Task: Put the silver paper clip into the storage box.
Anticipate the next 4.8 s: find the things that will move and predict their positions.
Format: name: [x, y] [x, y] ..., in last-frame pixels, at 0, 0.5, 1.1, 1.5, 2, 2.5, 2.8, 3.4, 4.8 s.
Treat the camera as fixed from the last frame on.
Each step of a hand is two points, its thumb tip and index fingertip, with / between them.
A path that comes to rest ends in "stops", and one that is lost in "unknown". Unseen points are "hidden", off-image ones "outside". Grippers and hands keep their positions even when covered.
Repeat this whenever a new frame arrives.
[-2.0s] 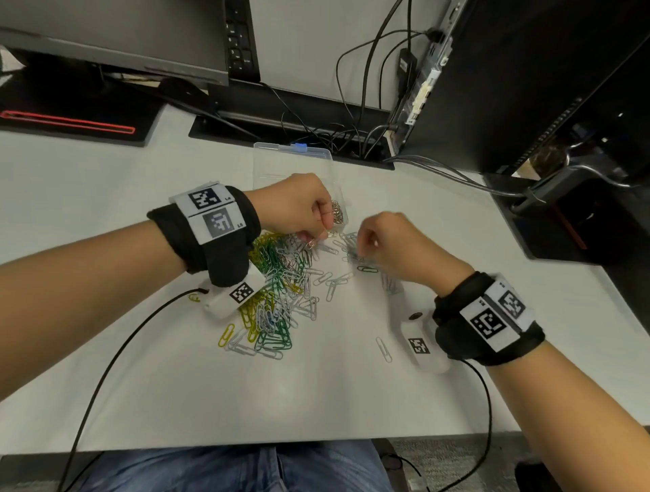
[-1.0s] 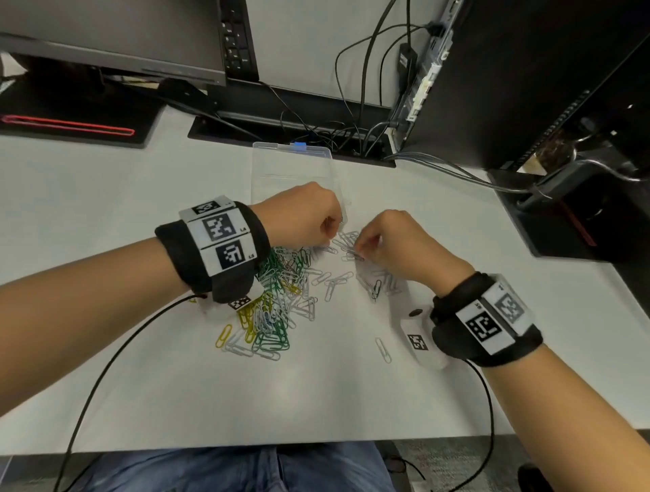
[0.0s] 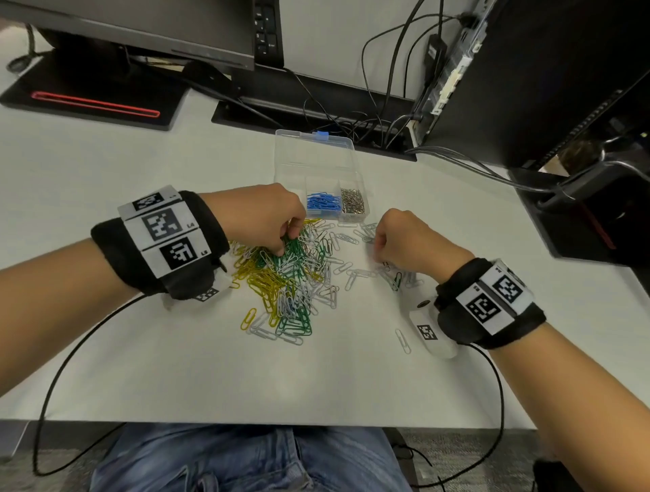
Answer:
pile of mixed paper clips: [289, 276] [290, 283] [299, 284] [291, 279] [287, 285] [293, 290] stops
silver paper clip: hidden hidden hidden hidden hidden [304, 243] [310, 248] [332, 213] hidden
left hand: [285, 254]/[293, 238] [298, 279]/[325, 246] [314, 308]/[342, 259] [280, 291]/[300, 240] [288, 252]/[300, 228] [298, 241]/[309, 236] [301, 238]/[304, 242] [324, 205]/[324, 212] [318, 248]/[323, 258]
right hand: [384, 251]/[381, 249] [391, 256]/[395, 256] [387, 225]/[381, 237] [354, 194]/[343, 199] [352, 250]/[336, 236] [356, 256]/[352, 260] [356, 253]/[359, 259] [366, 184]/[367, 189] [362, 236]/[360, 240]

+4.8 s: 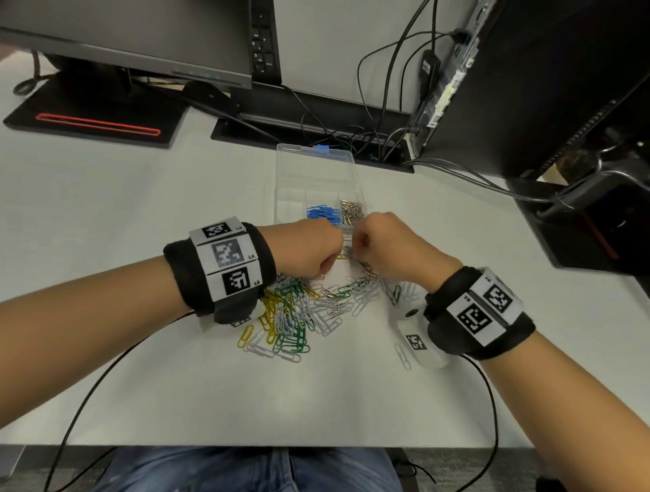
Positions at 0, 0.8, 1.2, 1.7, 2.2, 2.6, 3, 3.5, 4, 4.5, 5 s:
silver paper clip: hidden hidden hidden hidden hidden hidden hidden hidden [318, 246] [320, 221] [336, 184]
left hand: [316, 263]/[321, 272] [335, 237]/[336, 251] [349, 193]/[351, 187] [317, 283]/[320, 278] [316, 279]/[314, 270] [321, 285]/[316, 283] [308, 270]/[307, 277] [308, 276]/[309, 282] [315, 238]/[319, 244] [319, 222]/[318, 218] [340, 198]/[341, 192]
right hand: [360, 249]/[357, 254] [372, 261]/[380, 259] [382, 243]/[380, 251] [372, 267]/[368, 264] [373, 270]/[371, 276] [362, 271]/[353, 266] [352, 272]/[351, 274] [371, 207]/[372, 212] [345, 273]/[334, 275] [352, 274]/[339, 279] [349, 295]/[348, 292]

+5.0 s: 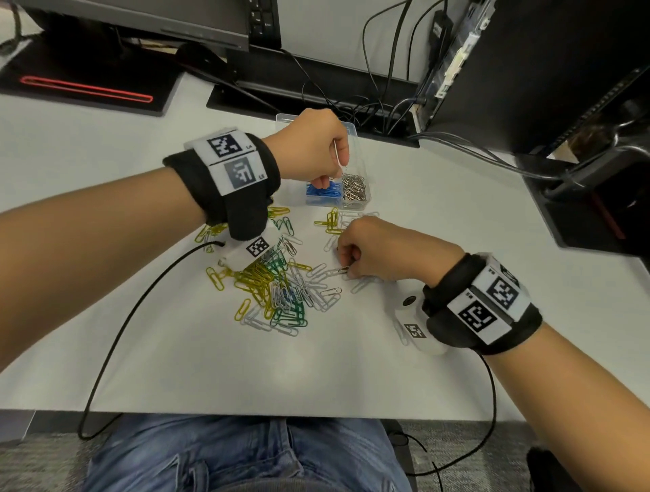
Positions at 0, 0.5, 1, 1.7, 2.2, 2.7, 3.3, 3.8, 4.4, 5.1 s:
silver paper clip: [337, 155] [360, 171] [350, 186] hidden hidden hidden hidden hidden hidden hidden
silver paper clip: [343, 271] [364, 242] [367, 206] [361, 183] hidden hidden hidden hidden hidden hidden
left hand: [342, 170]/[342, 164] [361, 178]/[360, 160] [367, 215]/[360, 199] [337, 234]/[331, 220] [315, 254]/[311, 251] [339, 242]/[344, 250] [335, 239]/[336, 252] [359, 167]/[348, 168] [329, 250]/[325, 251] [336, 273]/[336, 283]
right hand: [348, 271]/[347, 268] [365, 232]/[365, 236] [365, 207]/[368, 210] [364, 180]/[369, 179] [378, 250]/[362, 252] [362, 251]/[367, 250] [385, 204]/[379, 207] [390, 231]/[383, 235] [386, 234]/[387, 234] [383, 212]/[379, 215]

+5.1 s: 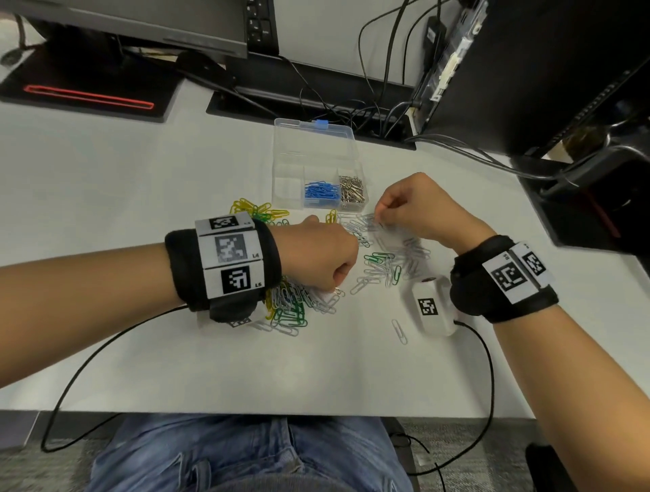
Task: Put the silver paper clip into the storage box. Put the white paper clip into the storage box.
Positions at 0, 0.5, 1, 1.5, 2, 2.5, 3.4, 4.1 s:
pile of mixed paper clips: [287, 292] [287, 292] [269, 269] [266, 279] [264, 269] [269, 272] stops
left hand: [334, 273]/[335, 283] [349, 185]/[351, 190] [292, 192]/[292, 173] [270, 264]/[287, 244] [251, 227]/[256, 198] [259, 253]/[268, 219] [276, 258]/[295, 220] [287, 246]/[301, 211]
right hand: [380, 213]/[376, 217] [374, 168]/[371, 171] [315, 249]/[273, 229] [337, 236]/[316, 228] [337, 249]/[333, 247] [328, 243]/[330, 244] [328, 212]/[308, 208] [330, 227]/[298, 222]

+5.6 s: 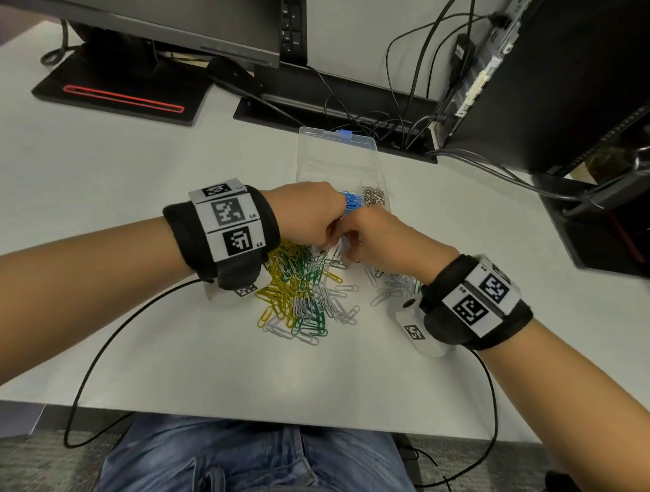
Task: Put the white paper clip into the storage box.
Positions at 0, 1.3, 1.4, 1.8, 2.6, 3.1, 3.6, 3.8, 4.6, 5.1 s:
green paper clip: hidden hidden hidden hidden [312, 249] [334, 235] [337, 231] [336, 227] [343, 209] [347, 216]
silver paper clip: hidden hidden hidden hidden hidden hidden [343, 233] [347, 230] [360, 215] [362, 210]
left hand: [330, 236]/[324, 235] [332, 243]/[330, 260] [326, 235]/[326, 252] [294, 215]/[296, 221] [313, 249]/[306, 234] [332, 228]/[326, 233] [336, 226]/[333, 226] [331, 222]/[327, 223] [337, 197]/[338, 202] [344, 209]/[342, 210]
right hand: [347, 255]/[330, 249] [421, 197]/[421, 196] [410, 213]/[407, 208] [338, 261]/[338, 253] [350, 242]/[351, 243] [353, 245]/[354, 241] [346, 241]/[344, 237] [353, 234]/[353, 232] [372, 217]/[367, 222] [378, 204]/[369, 209]

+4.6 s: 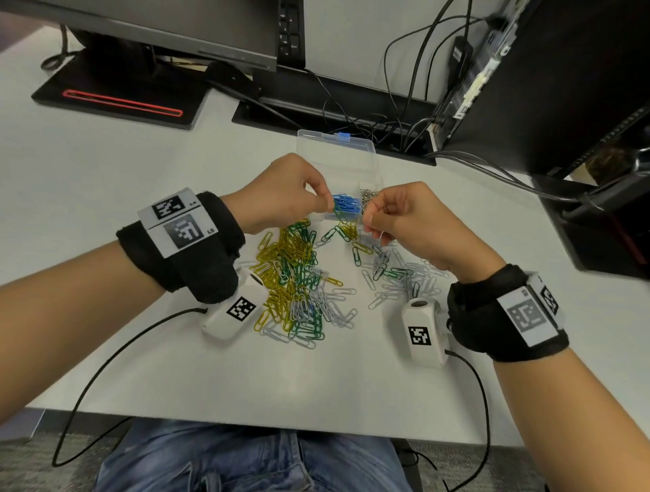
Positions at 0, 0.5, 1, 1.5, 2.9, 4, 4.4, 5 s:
pile of mixed paper clips: [295, 284] [295, 284] [295, 284] [295, 284] [295, 284] [295, 284] [295, 284] [303, 296]
green paper clip: [340, 212] [344, 219] [347, 203] [349, 187] [352, 179] [357, 174] [350, 186] hidden
silver paper clip: [357, 218] [359, 213] [364, 193] [363, 190] [351, 188] [373, 172] [369, 178] hidden
left hand: [334, 200]/[335, 205] [341, 212]/[339, 213] [337, 209]/[341, 215] [340, 196]/[339, 202] [343, 182]/[342, 191] [352, 176]/[343, 181] [346, 182]/[336, 187] [349, 268]/[388, 244]
right hand: [369, 220]/[364, 224] [375, 206]/[366, 212] [380, 196]/[374, 198] [379, 193]/[371, 195] [367, 188]/[352, 185] [385, 167]/[373, 165] [384, 172]/[374, 171] [435, 286]/[426, 241]

